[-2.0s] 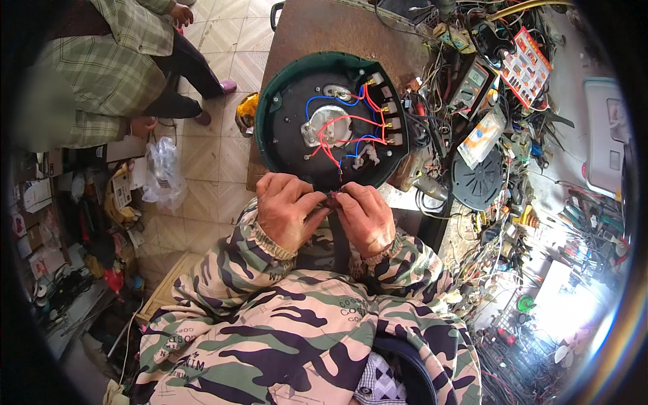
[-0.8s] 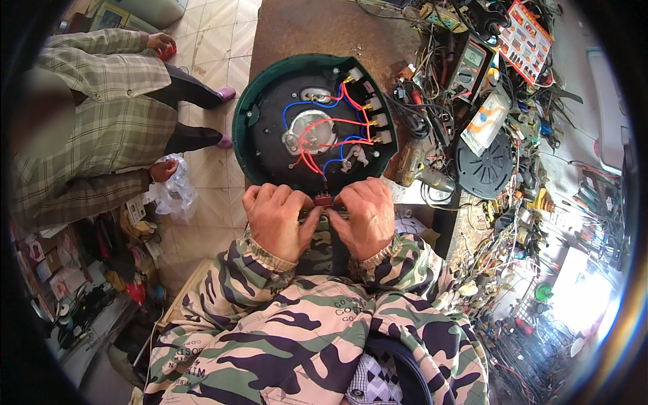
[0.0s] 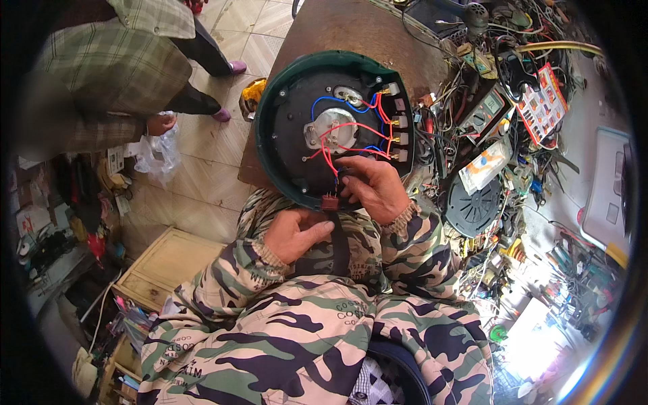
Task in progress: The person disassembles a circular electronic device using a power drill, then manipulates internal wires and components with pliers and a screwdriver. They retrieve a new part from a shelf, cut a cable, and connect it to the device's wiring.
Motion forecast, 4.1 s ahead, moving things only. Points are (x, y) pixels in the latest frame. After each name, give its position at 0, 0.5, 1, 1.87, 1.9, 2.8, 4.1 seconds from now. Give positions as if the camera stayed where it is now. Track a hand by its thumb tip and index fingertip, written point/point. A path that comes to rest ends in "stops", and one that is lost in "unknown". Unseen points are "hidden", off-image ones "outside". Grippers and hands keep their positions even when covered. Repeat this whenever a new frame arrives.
left hand: (330, 225)/(326, 228) (334, 207)/(337, 211) stops
right hand: (346, 183)/(338, 166) (342, 186)/(335, 175) (343, 185)/(339, 179) (341, 190)/(335, 186) (341, 190)/(335, 186) (333, 178)/(338, 181) (331, 183)/(338, 184)

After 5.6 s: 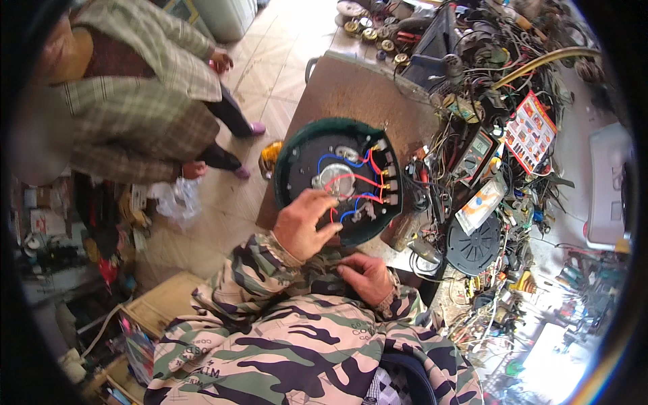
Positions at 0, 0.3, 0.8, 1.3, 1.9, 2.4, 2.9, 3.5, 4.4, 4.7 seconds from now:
red-handled needle-nose pliers: hidden (391, 216) (391, 216) (391, 216) (391, 216) (400, 214) (410, 213) (418, 191) (355, 237) (355, 237)
left hand: (336, 224)/(333, 203) (333, 213)/(333, 206) (323, 211)/(326, 202) (311, 205)/(316, 199) (309, 204)/(314, 197) (316, 200)/(319, 193) (326, 206)/(328, 199) (332, 203)/(336, 197) (329, 211)/(330, 205) (327, 211)/(328, 205)
right hand: (341, 268)/(341, 263) (338, 262)/(338, 257) (344, 255)/(343, 251) (362, 249)/(364, 246) (389, 244)/(399, 240) (376, 212)/(385, 206) (401, 215)/(399, 218) (404, 199)/(405, 190) (354, 255)/(366, 239) (351, 254)/(366, 238)

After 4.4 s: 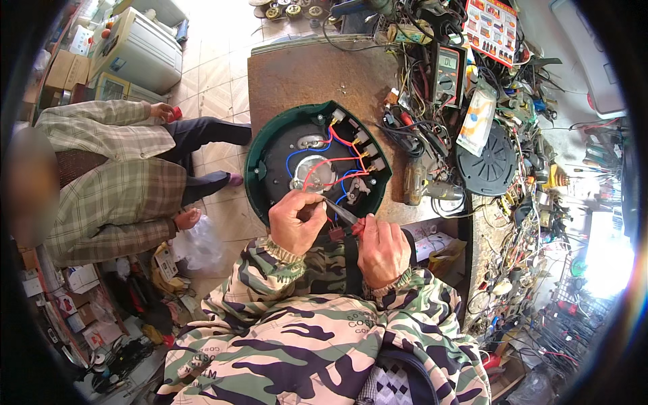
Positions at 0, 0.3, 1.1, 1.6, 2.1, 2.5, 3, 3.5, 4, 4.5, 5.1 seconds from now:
red-handled needle-nose pliers: (354, 223) (355, 222) (378, 208) (380, 211) (371, 213) (359, 224) (349, 236) (345, 241) stops
left hand: (322, 205)/(320, 199) (320, 206)/(319, 200) (308, 220)/(307, 205) (313, 208)/(328, 209) (306, 211)/(308, 216) (305, 216)/(303, 220) stops
right hand: (367, 235)/(372, 215) (365, 236)/(371, 214) (374, 222)/(373, 211) (381, 227)/(378, 213) (381, 224)/(375, 208) (374, 233)/(368, 211) (362, 246)/(360, 225) (359, 254)/(357, 230) (356, 251)/(357, 229) (353, 259)/(349, 248) (350, 256)/(347, 249)

